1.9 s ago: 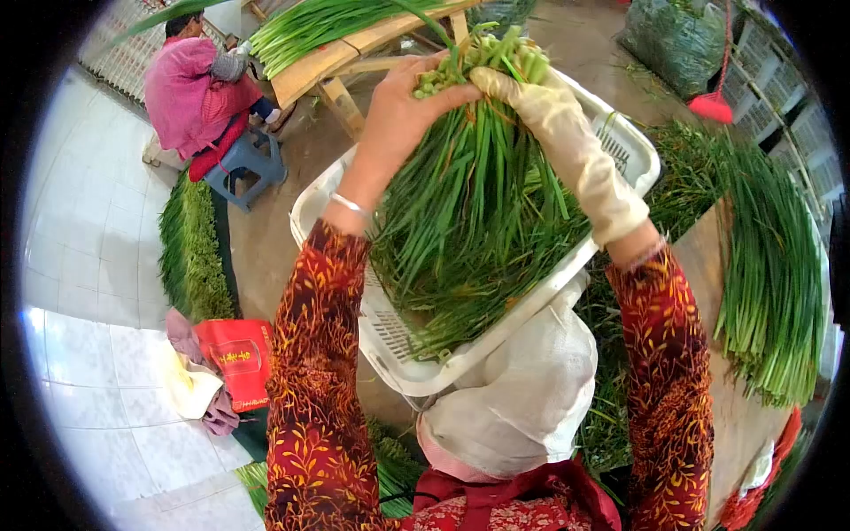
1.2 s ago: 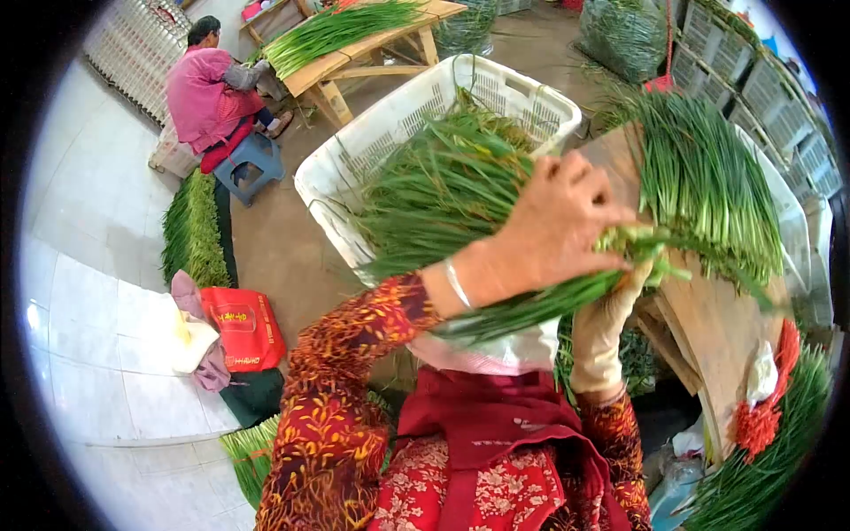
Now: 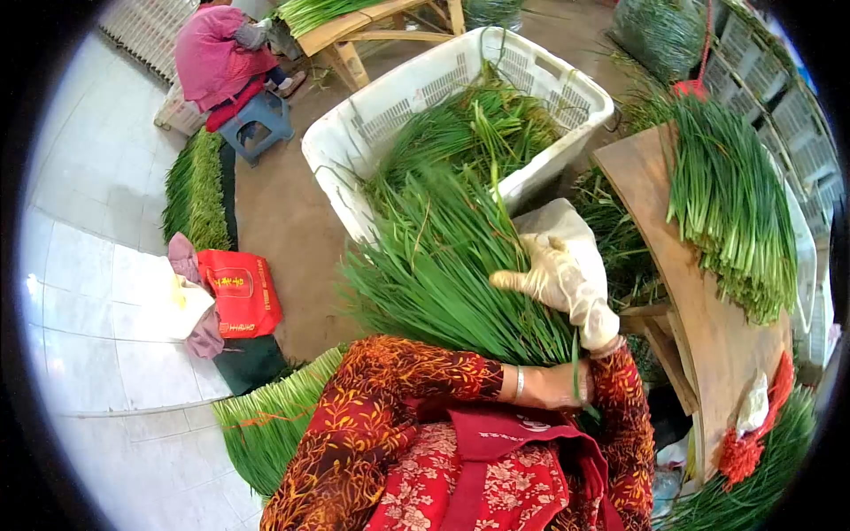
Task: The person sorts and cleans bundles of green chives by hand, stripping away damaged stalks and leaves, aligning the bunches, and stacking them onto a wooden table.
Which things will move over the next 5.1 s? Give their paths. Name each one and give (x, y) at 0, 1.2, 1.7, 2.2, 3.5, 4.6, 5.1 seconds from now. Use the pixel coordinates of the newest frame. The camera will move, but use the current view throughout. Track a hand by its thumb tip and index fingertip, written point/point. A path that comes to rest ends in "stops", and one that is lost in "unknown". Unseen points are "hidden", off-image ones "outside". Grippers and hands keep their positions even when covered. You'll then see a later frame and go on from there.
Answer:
bunch of green chives: (458, 279) (509, 314) (562, 329) (770, 439) hidden (611, 140) (607, 120)
left hand: (567, 404)/(578, 397) (484, 326)/(476, 313) (571, 352)/(567, 313) unknown
right hand: (495, 291)/(510, 240) (513, 330)/(530, 277) (557, 386)/(594, 289) (777, 454)/(812, 386) unknown

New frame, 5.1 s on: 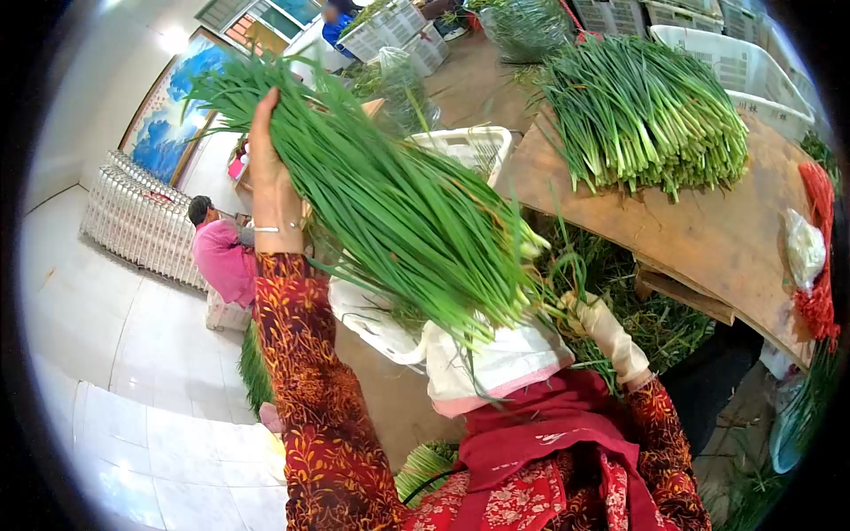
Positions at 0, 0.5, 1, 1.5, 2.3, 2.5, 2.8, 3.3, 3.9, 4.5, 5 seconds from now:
bunch of green chives: (385, 206) (365, 208) (372, 231) (365, 225) (394, 243) (394, 248) (397, 251) (403, 272) (371, 271) (351, 241) (374, 250)
handful of damaged chive leaves: (568, 292) (551, 246) (561, 242) (554, 273) (593, 255) (592, 277) (594, 272) (605, 307) (545, 243) (548, 232) (586, 245)
left hand: (282, 96)/(299, 91) (205, 142)/(242, 118) (234, 140)/(264, 128) (212, 167)/(223, 153) (226, 168)/(228, 176) (229, 174)/(233, 174) (238, 189)/(246, 183) (226, 184)/(230, 162) (205, 195)/(204, 155) (234, 166)/(240, 131) (240, 167)/(256, 159)
right hand: (570, 302)/(565, 312) (549, 256)/(535, 234) (546, 242)/(538, 246) (539, 279)/(513, 277) (543, 292)/(521, 262) (532, 328)/(513, 297) (534, 290)/(515, 271) (571, 339)/(561, 330) (486, 260)/(475, 249) (483, 267)/(481, 236) (567, 231)/(552, 248)

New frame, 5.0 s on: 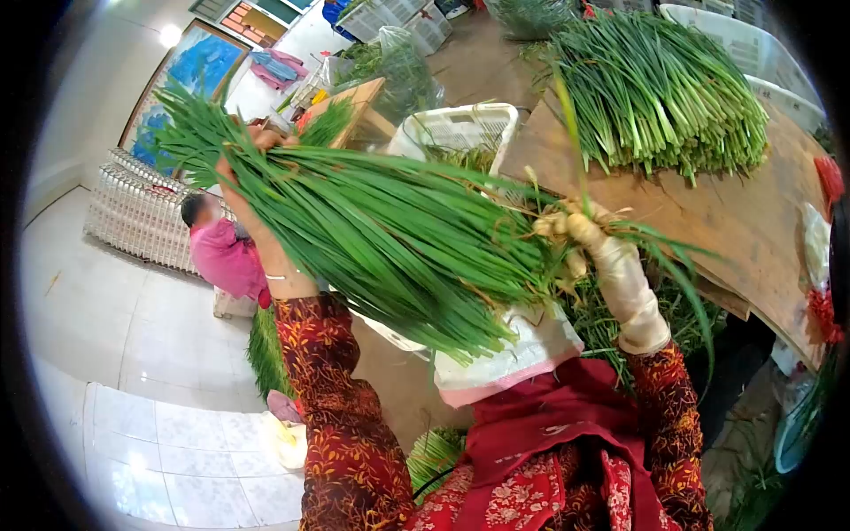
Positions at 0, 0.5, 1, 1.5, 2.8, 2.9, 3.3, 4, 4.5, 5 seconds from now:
bunch of green chives: (372, 232) (373, 227) (381, 212) (367, 226) (443, 305) (440, 306) (442, 307) (441, 311) (433, 313) (434, 312)
handful of damaged chive leaves: (604, 228) (594, 285) (636, 230) (553, 242) (564, 235) (570, 242) (586, 284) (619, 288) (546, 264) (562, 290)
left hand: (224, 150)/(240, 141) (218, 160)/(246, 140) (236, 170)/(238, 148) (230, 175)/(208, 147) (314, 300)/(321, 278) (315, 301)/(321, 286) (316, 296)/(324, 281) (316, 305)/(331, 286) (313, 307)/(329, 293) (316, 306)/(332, 286)
right hand: (584, 213)/(566, 231) (555, 290)/(540, 268) (624, 233)/(611, 249) (505, 268)/(500, 258) (529, 236)/(515, 235) (525, 260)/(514, 255) (536, 302)/(528, 293) (607, 285)/(602, 301) (521, 281)/(505, 276) (522, 317)/(513, 303)

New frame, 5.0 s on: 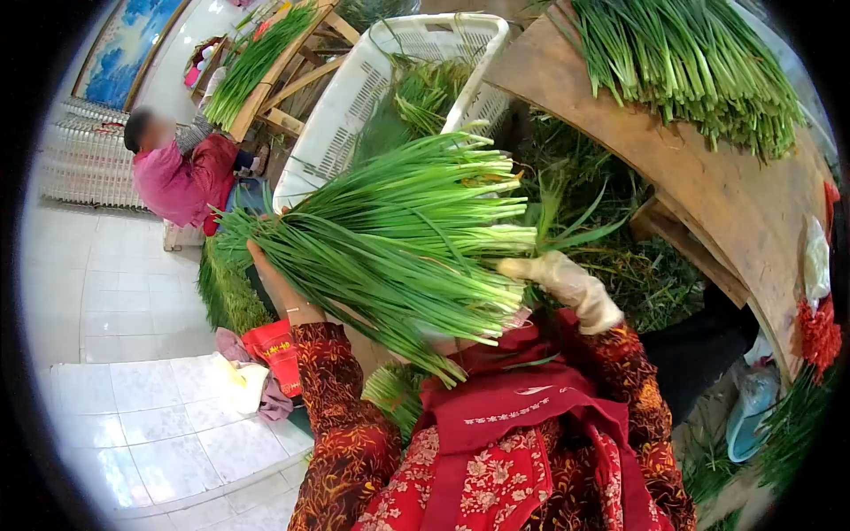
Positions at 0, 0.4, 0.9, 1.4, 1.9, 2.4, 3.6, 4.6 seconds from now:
bunch of green chives: (392, 246) (388, 232) (386, 227) (387, 233) (395, 238) (398, 237) (386, 228) (392, 222)
handful of damaged chive leaves: (558, 236) (573, 236) (538, 221) (543, 219) (551, 248) (608, 273) (595, 236) (613, 248)
left hand: (251, 240)/(270, 214) (259, 225)/(274, 207) (260, 230)/(282, 212) (252, 234)/(270, 218) (268, 238)/(287, 216) (264, 239)/(284, 218) (254, 216)/(278, 197) (268, 234)/(289, 218)
right hand: (507, 265)/(493, 244) (597, 211)/(587, 211) (537, 228)/(493, 218) (488, 243)/(475, 235) (508, 284)/(495, 265) (625, 240)/(613, 246) (626, 250)/(602, 248) (641, 240)/(629, 236)

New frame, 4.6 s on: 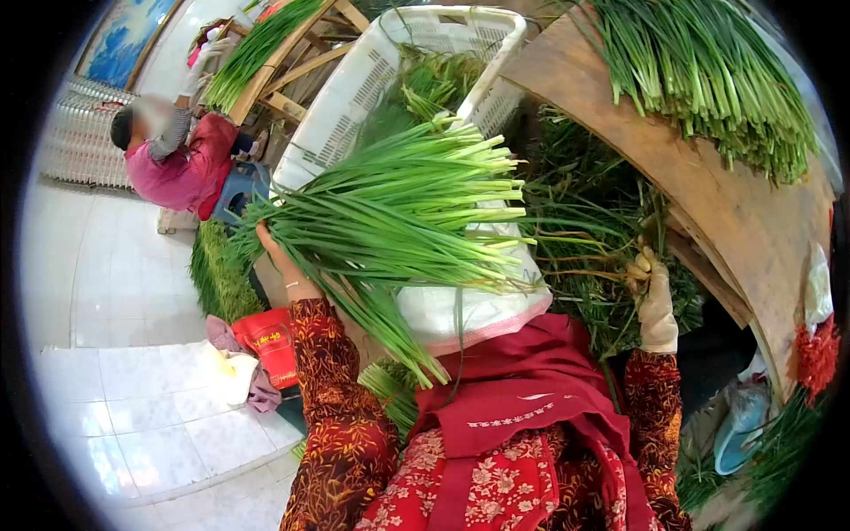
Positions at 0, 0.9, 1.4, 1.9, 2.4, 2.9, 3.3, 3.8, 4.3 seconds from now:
handful of damaged chive leaves: (618, 259) (609, 240) (587, 214) (545, 191) (562, 208) (571, 235) (589, 248) (598, 251) (489, 259)
left hand: (262, 227)/(284, 210) (259, 210)/(283, 193) (257, 214)/(280, 197) (267, 212)/(291, 196) (257, 207)/(280, 192) (259, 206)/(285, 190) (265, 218)/(288, 200) stops
right hand: (647, 253)/(635, 248) (603, 235)/(585, 230) (612, 228)/(597, 241) (508, 204)/(485, 213) (506, 222)/(490, 218) (566, 230)/(550, 247) (550, 246)/(528, 230) (599, 235)/(591, 235) (477, 242)/(467, 239)

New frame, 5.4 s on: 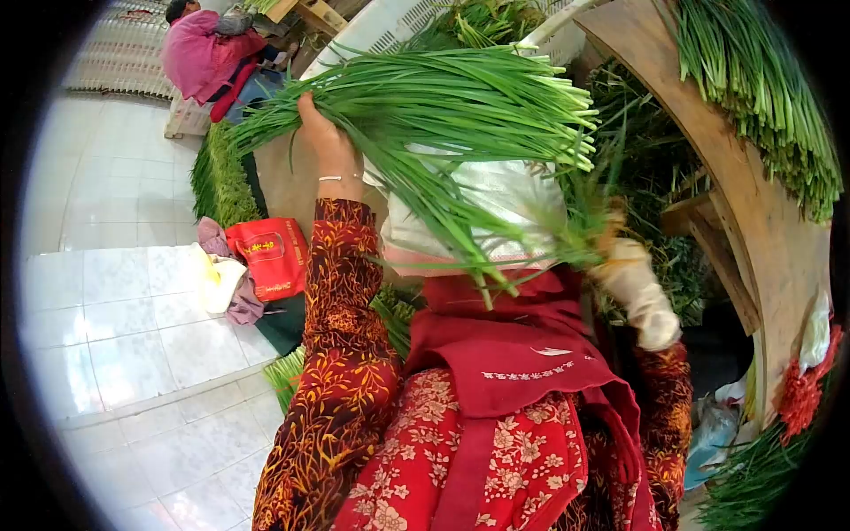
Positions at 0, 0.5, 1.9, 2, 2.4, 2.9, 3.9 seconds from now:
bunch of green chives: (432, 126) (426, 122) (444, 14) outside outside outside outside
handful of damaged chive leaves: (584, 232) (527, 210) (668, 234) (632, 228) hidden hidden hidden
left hand: (303, 93)/(324, 81) (304, 88)/(326, 79) outside unknown
right hand: (609, 256)/(620, 254) (495, 254)/(507, 236) (675, 243)/(655, 232) (637, 275)/(657, 257) (669, 112)/(634, 90) (707, 169)/(674, 133) (633, 219)/(657, 160)

